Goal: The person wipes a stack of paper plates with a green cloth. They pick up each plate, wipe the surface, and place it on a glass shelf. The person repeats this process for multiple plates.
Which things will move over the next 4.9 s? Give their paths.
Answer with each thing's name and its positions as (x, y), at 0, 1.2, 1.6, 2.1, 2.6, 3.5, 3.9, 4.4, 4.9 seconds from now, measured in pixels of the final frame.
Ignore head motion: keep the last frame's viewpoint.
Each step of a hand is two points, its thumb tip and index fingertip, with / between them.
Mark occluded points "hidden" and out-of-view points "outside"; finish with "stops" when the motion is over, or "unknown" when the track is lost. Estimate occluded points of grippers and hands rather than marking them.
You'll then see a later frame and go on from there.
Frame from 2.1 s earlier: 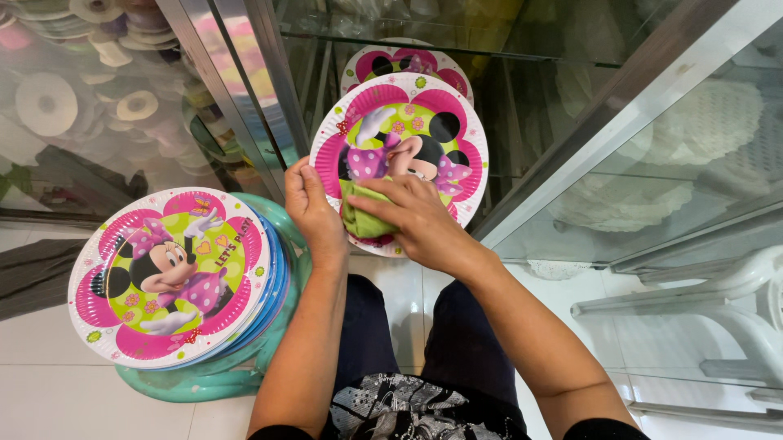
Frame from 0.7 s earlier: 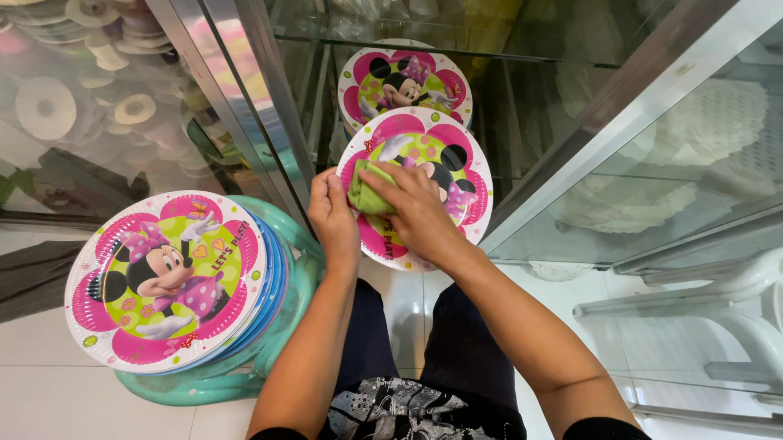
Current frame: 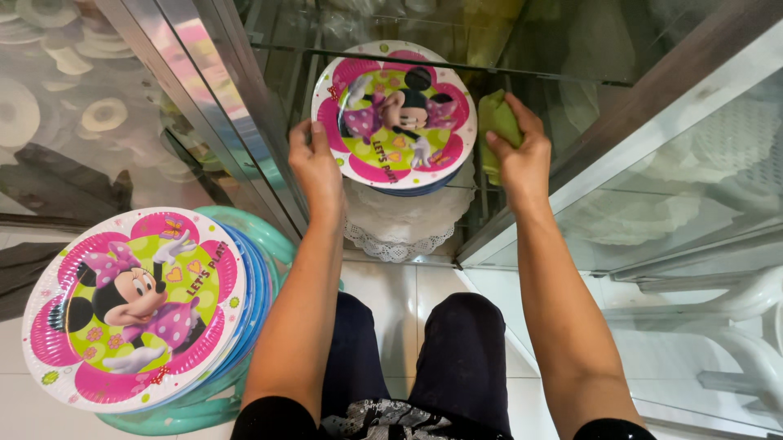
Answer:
green cloth: (497, 132) (475, 135) (483, 132) (308, 210) (207, 272) (216, 263) (274, 203) (328, 171) (327, 253)
Minnie Mouse paper plate: (394, 116) (396, 102) stops
Minnie Mouse paper plate: (135, 308) (135, 308) (135, 308) (135, 308) (135, 308) (107, 303) (212, 250) (335, 213) (333, 183)
left hand: (313, 124)/(314, 119) (349, 110)/(324, 100) (344, 142)/(315, 123) (205, 248)/(166, 222) (64, 312)/(7, 311) (2, 328)/outside (110, 271)/(83, 245) (251, 218)/(244, 190) (219, 205)/(218, 177)
right hand: (489, 136)/(507, 97) (467, 127)/(489, 100) (476, 130)/(506, 99) (305, 215)/(312, 161) (201, 283)/(184, 234) (214, 278)/(200, 227) (271, 224)/(262, 172) (321, 199)/(322, 144) (344, 268)/(305, 252)

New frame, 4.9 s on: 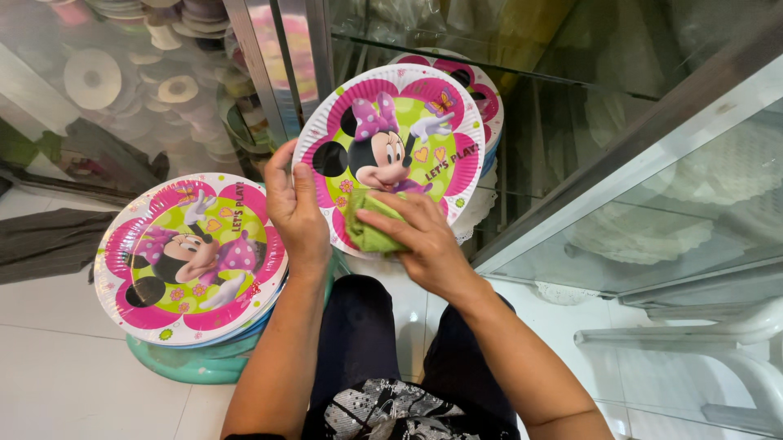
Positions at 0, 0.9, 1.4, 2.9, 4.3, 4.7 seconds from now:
green cloth: (374, 221) (441, 129) (376, 205) (387, 172) (423, 143) (386, 209)
Minnie Mouse paper plate: (388, 159) (424, 172) (411, 158) (432, 168) (443, 177) (425, 162)
left hand: (289, 166)/(290, 142) (335, 173)/(347, 157) (314, 166)/(326, 150) (338, 167)/(351, 155) (349, 168)/(362, 159) (329, 161)/(340, 151)
right hand: (386, 238)/(358, 216) (424, 153)/(444, 104) (380, 223)/(361, 192) (397, 192)/(370, 155) (428, 169)/(419, 119) (406, 230)/(367, 198)

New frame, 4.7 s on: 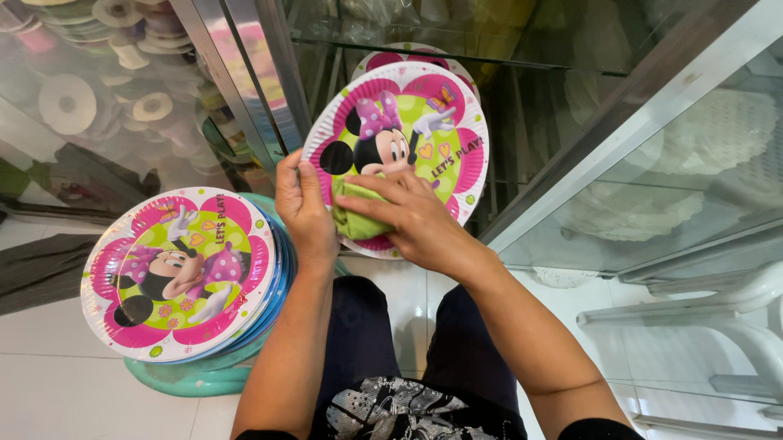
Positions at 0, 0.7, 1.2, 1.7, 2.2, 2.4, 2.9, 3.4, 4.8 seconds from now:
green cloth: (361, 209) (461, 156) (402, 166) (391, 225) (467, 131) (464, 108) (375, 148) (408, 171) (427, 174)
Minnie Mouse paper plate: (396, 159) (383, 145) (406, 155) (393, 147) (398, 156) (410, 166) (423, 171) (404, 163) (400, 142)
left hand: (299, 165)/(310, 154) (280, 160)/(298, 150) (313, 162)/(325, 153) (295, 160)/(308, 150) (304, 164)/(318, 155) (323, 170)/(333, 165) (331, 170)/(345, 162) (310, 168)/(326, 157) (322, 146)/(331, 138)
right hand: (384, 228)/(339, 199) (463, 179)/(449, 135) (405, 188)/(392, 142) (410, 241)/(372, 217) (461, 157)/(467, 108) (460, 131)/(467, 80) (390, 171)/(365, 127) (412, 195)/(397, 152) (435, 198)/(412, 161)

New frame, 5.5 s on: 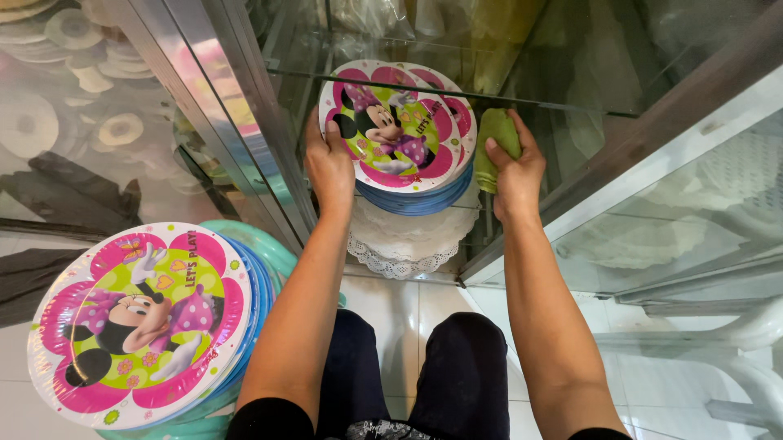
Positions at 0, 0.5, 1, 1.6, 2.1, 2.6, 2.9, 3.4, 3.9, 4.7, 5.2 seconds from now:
green cloth: (494, 147) (486, 154) (484, 157) (433, 194) (267, 268) (239, 296) (240, 295) (336, 219) (420, 168) (445, 157) (363, 217)
Minnie Mouse paper plate: (389, 127) (402, 127) stops
Minnie Mouse paper plate: (138, 324) (138, 324) (138, 324) (138, 324) (138, 324) (138, 324) (130, 324) (251, 258) (405, 218) (408, 192) (403, 185)
left hand: (328, 122)/(319, 106) (341, 120)/(329, 109) (348, 118)/(331, 104) (307, 221)/(283, 189) (79, 305)/(22, 289) (86, 310)/(46, 305) (67, 321)/(22, 299) (173, 257)/(149, 230) (335, 209)/(338, 192) (332, 187)/(345, 179) (320, 184)/(332, 176)
right hand: (488, 136)/(511, 108) (478, 145)/(496, 118) (478, 148)/(495, 122) (421, 191)/(446, 150) (260, 283)/(259, 227) (236, 313)/(225, 261) (236, 312)/(227, 261) (331, 244)/(329, 193) (409, 190)/(421, 144) (447, 181)/(448, 137) (374, 235)/(346, 212)

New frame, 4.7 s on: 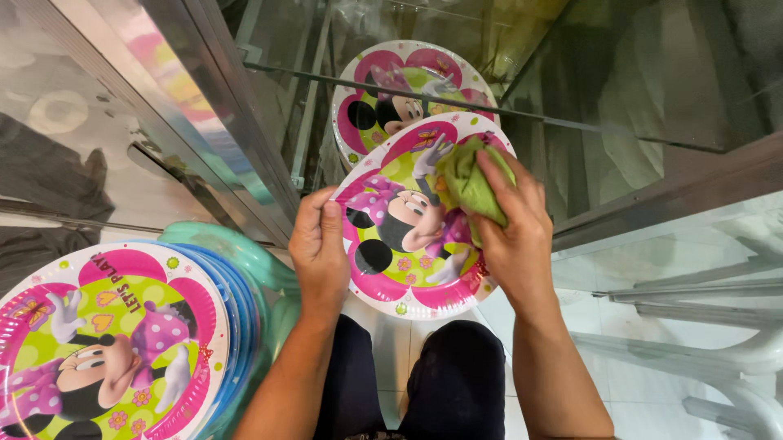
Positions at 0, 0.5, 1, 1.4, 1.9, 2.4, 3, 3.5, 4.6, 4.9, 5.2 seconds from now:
green cloth: (472, 178) (367, 245) (446, 224) (445, 156) (341, 234) (387, 283) (473, 181) (368, 224) (435, 220) (346, 265) (344, 310)
Minnie Mouse paper plate: (422, 215) (416, 205) (399, 200) (401, 208) (401, 206) (389, 216) (400, 242) (415, 250) (397, 247) (396, 249) (383, 231)
left hand: (329, 206)/(345, 194) (314, 200)/(329, 188) (296, 202)/(310, 193) (305, 209)/(319, 201) (297, 206)/(313, 197) (274, 220)/(293, 210) (279, 247)/(299, 234) (292, 252)/(314, 238) (272, 261)/(297, 248) (275, 255)/(298, 241) (257, 249)/(279, 234)
right hand: (470, 204)/(479, 156) (379, 265)/(346, 242) (459, 248)/(432, 217) (444, 181)/(449, 134) (366, 253)/(327, 218) (411, 298)/(365, 277) (457, 204)/(483, 148) (370, 247)/(359, 199) (426, 245)/(437, 200) (371, 285)/(331, 255) (372, 325)/(318, 307)

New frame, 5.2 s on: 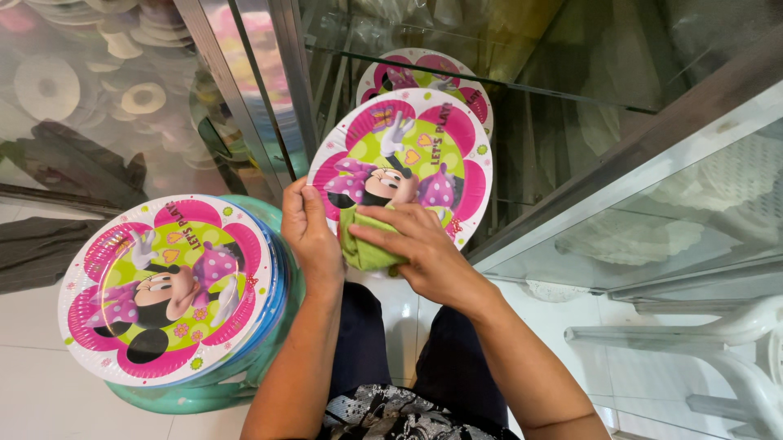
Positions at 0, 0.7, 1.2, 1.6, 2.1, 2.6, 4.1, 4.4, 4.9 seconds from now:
green cloth: (369, 240) (459, 183) (420, 141) (362, 200) (429, 205) (516, 151) (377, 208) (286, 227) (260, 253)
Minnie Mouse paper plate: (400, 180) (398, 181) (423, 201) (414, 196) (409, 159) (425, 106) (417, 115) stops
left hand: (303, 190)/(319, 182) (303, 192)/(321, 185) (333, 202)/(347, 195) (325, 192)/(340, 185) (326, 155)/(341, 147) (369, 99)/(366, 90) (242, 202)/(227, 184) (110, 255)/(76, 237) (99, 280)/(51, 275)
right hand: (390, 260)/(351, 230) (464, 208)/(454, 164) (417, 168)/(424, 115) (378, 222)/(349, 181) (435, 230)/(414, 187) (511, 146)/(533, 116) (371, 213)/(385, 167) (280, 234)/(280, 182) (248, 257)/(246, 209)

